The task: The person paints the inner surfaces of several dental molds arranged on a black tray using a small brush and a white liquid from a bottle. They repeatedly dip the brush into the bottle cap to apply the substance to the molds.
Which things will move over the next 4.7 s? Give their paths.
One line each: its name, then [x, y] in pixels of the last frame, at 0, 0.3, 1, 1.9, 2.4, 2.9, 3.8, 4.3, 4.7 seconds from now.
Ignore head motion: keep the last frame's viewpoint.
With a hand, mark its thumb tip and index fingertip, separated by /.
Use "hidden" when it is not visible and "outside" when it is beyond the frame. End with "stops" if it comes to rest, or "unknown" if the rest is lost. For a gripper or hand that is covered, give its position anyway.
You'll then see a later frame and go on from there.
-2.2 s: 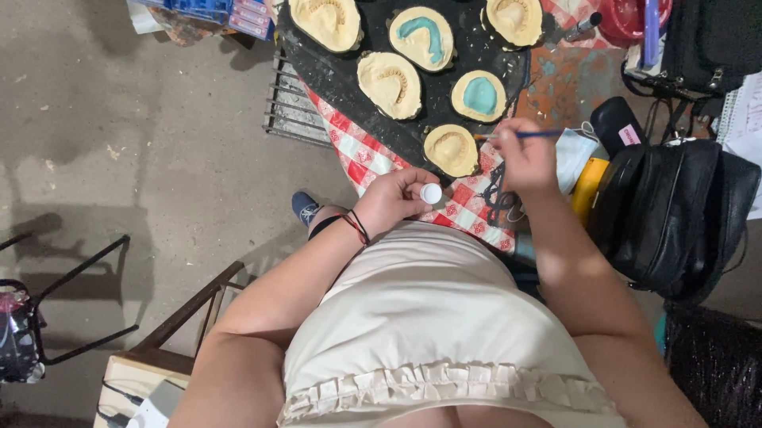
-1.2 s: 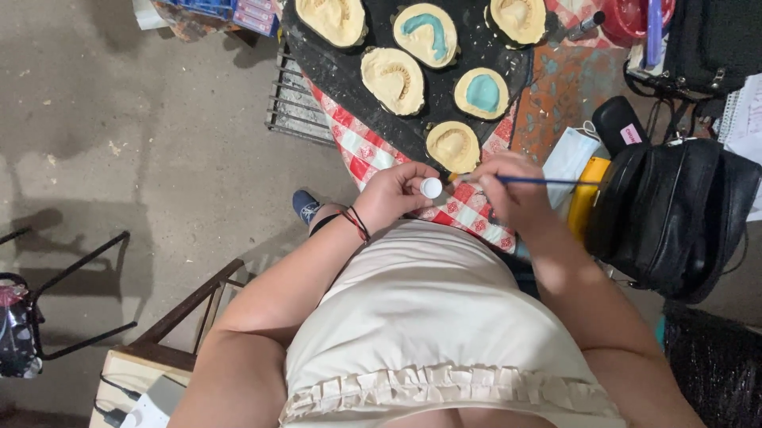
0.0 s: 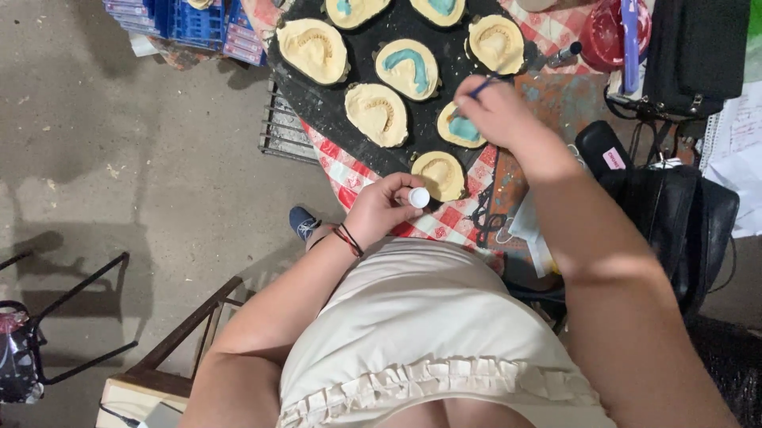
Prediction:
blue-handled paintbrush: [479, 89] [491, 62] [512, 91] [504, 106] [504, 109] [532, 105] [536, 188] [502, 202] [530, 117]
small white bottle cap: [419, 197] [417, 194] [421, 195] [422, 202] [422, 203] [424, 203] [431, 189] [435, 188] [426, 192]
left hand: [420, 213]/[422, 187] [421, 209]/[422, 185] [423, 211]/[425, 186] [420, 216]/[425, 191] [421, 217]/[424, 192] [423, 218]/[427, 191] [434, 207]/[437, 182] [439, 206]/[439, 180] [428, 210]/[430, 185]
right hand: [461, 97]/[454, 102] [483, 81]/[478, 91] [486, 103]/[481, 100] [484, 124]/[480, 121] [483, 126]/[477, 120] [500, 102]/[493, 102] [486, 172]/[473, 181] [460, 188]/[450, 192] [497, 121]/[490, 125]

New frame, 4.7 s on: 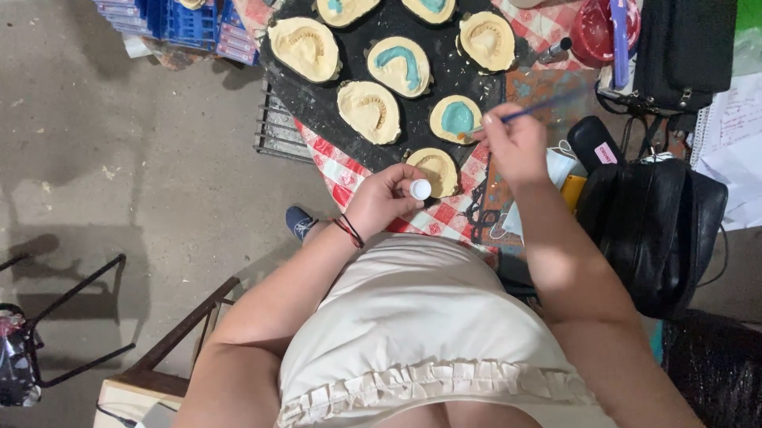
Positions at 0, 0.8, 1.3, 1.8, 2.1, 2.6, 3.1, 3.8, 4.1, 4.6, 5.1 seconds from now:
blue-handled paintbrush: [522, 113] [462, 95] [450, 80] [513, 57] [515, 113] [522, 118] [491, 116] [511, 98] [510, 84] [518, 141] [498, 75]
right hand: [489, 117]/[483, 122] [441, 102]/[446, 108] [433, 87]/[456, 105] [489, 65]/[491, 85] [490, 113]/[486, 120] [492, 120]/[484, 128] [467, 124]/[467, 130] [486, 109]/[482, 118] [479, 98]/[477, 106] [486, 136]/[482, 143] [469, 85]/[463, 92]

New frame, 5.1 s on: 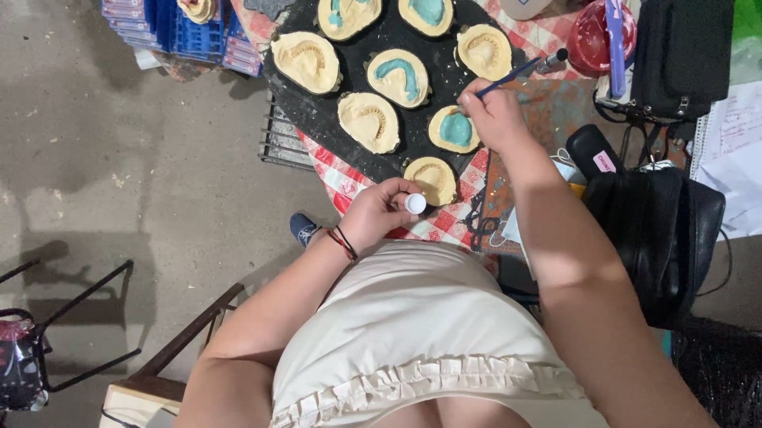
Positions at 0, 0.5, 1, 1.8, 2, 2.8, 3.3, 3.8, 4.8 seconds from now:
blue-handled paintbrush: [495, 84] [495, 85] [478, 69] [471, 53] [437, 89] [501, 165] [504, 195] outside [508, 102]
small white bottle cap: [416, 203] [414, 204] [416, 204] [412, 205] [416, 204] [415, 206] [412, 205] [383, 213] [337, 163]
translucent white plastic bottle: [525, 7] [525, 7] [525, 7] [525, 7] [525, 7] [525, 7] [525, 7] outside [415, 47]
left hand: [416, 219]/[418, 194] [416, 218]/[419, 196] [418, 217]/[419, 195] [413, 221]/[415, 194] [415, 220]/[418, 195] [415, 221]/[417, 195] [412, 221]/[414, 195] [385, 228]/[386, 203] [346, 189]/[342, 140]
right hand: [466, 95]/[460, 101] [470, 96]/[467, 105] [456, 83]/[460, 91] [458, 80]/[469, 80] [424, 115]/[428, 113] [475, 146]/[474, 145] [474, 167]/[472, 168] outside [403, 120]/[498, 48]

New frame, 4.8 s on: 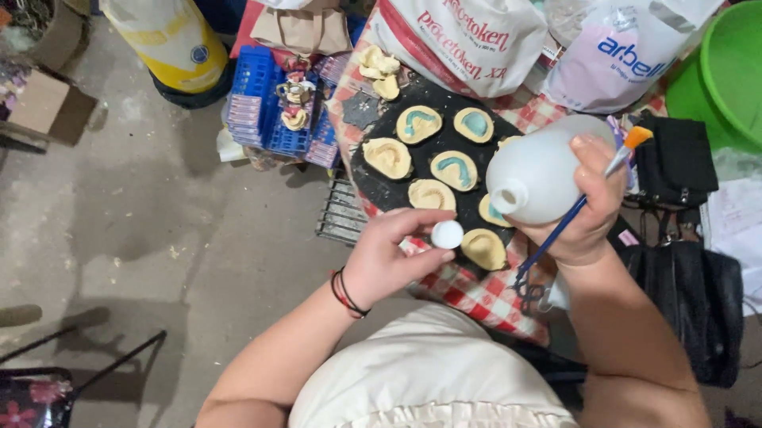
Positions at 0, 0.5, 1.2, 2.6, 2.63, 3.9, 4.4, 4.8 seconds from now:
blue-handled paintbrush: [580, 204] [507, 252] [466, 283] [673, 226] [678, 217] [513, 247] [468, 278] [465, 265]
small white bottle cap: [446, 234] [394, 256] [349, 274] [363, 286] [366, 285] [403, 263] stops
translucent white plastic bottle: [550, 170] [489, 197] [446, 225] [630, 190] [631, 184] [531, 148] stops
left hand: [451, 254]/[452, 219] [394, 276]/[403, 239] [347, 296]/[355, 253] [362, 302]/[368, 275] [365, 302]/[369, 275] [405, 277]/[404, 250] [405, 280]/[408, 254] [404, 280]/[409, 257]
right hand: [497, 210]/[576, 173] [462, 237]/[491, 232] [451, 263]/[448, 259] [608, 194]/[700, 184] [609, 188]/[696, 179] [470, 239]/[460, 237] [431, 266]/[426, 266] [430, 262]/[429, 259]

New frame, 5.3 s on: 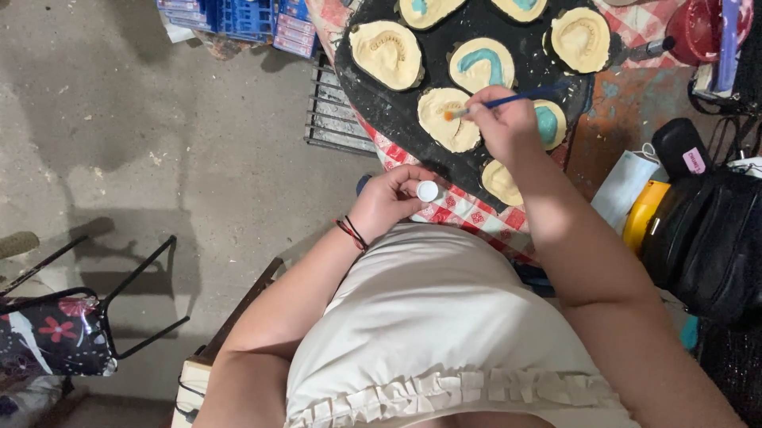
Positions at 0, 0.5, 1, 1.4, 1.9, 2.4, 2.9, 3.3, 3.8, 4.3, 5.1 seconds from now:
blue-handled paintbrush: [506, 100] [514, 100] [515, 92] [522, 101] [514, 125] [505, 92] [503, 88] [540, 76] [507, 172] [463, 80] [482, 89]
small white bottle cap: [427, 190] [435, 193] [434, 193] [432, 194] [436, 193] [435, 194] [434, 194] [433, 189] [436, 175] [425, 177] [428, 181]
left hand: [426, 206]/[432, 179] [434, 208]/[439, 182] [434, 209]/[438, 182] [430, 208]/[437, 187] [436, 209]/[441, 183] [434, 209]/[439, 182] [430, 209]/[439, 186] [429, 203]/[437, 182] [435, 194]/[438, 162] [426, 192]/[428, 170] [428, 196]/[431, 172]
right hand: [471, 109]/[465, 107] [484, 113]/[477, 112] [477, 108]/[470, 106] [490, 99]/[485, 102] [485, 132]/[481, 136] [485, 112]/[486, 115] [488, 97]/[487, 106] [506, 77]/[495, 83] [463, 169]/[455, 173] [449, 95]/[442, 100] [463, 92]/[461, 96]

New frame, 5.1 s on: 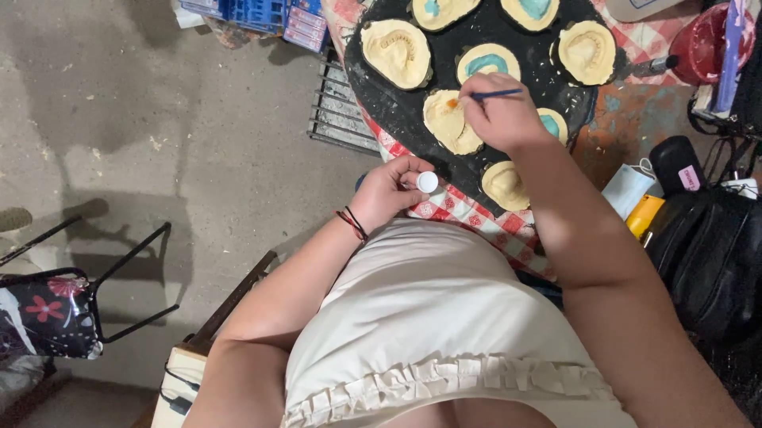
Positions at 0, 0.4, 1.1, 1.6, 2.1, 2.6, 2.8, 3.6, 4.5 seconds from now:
blue-handled paintbrush: [486, 95] [504, 94] [497, 84] [518, 78] [472, 131] [485, 131] [501, 139] [508, 165] [490, 108]
left hand: [427, 196]/[431, 173] [427, 197]/[431, 174] [428, 200]/[433, 179] [425, 202]/[434, 182] [427, 203]/[432, 176] [425, 203]/[432, 175] [426, 198]/[431, 168] [431, 186]/[433, 156] [430, 192]/[434, 164]
right hand: [468, 96]/[465, 100] [482, 94]/[479, 98] [466, 94]/[456, 92] [488, 77]/[481, 78] [447, 124]/[440, 124] [458, 125]/[451, 126] [467, 130]/[460, 134] [479, 154]/[464, 160] [464, 102]/[468, 110]

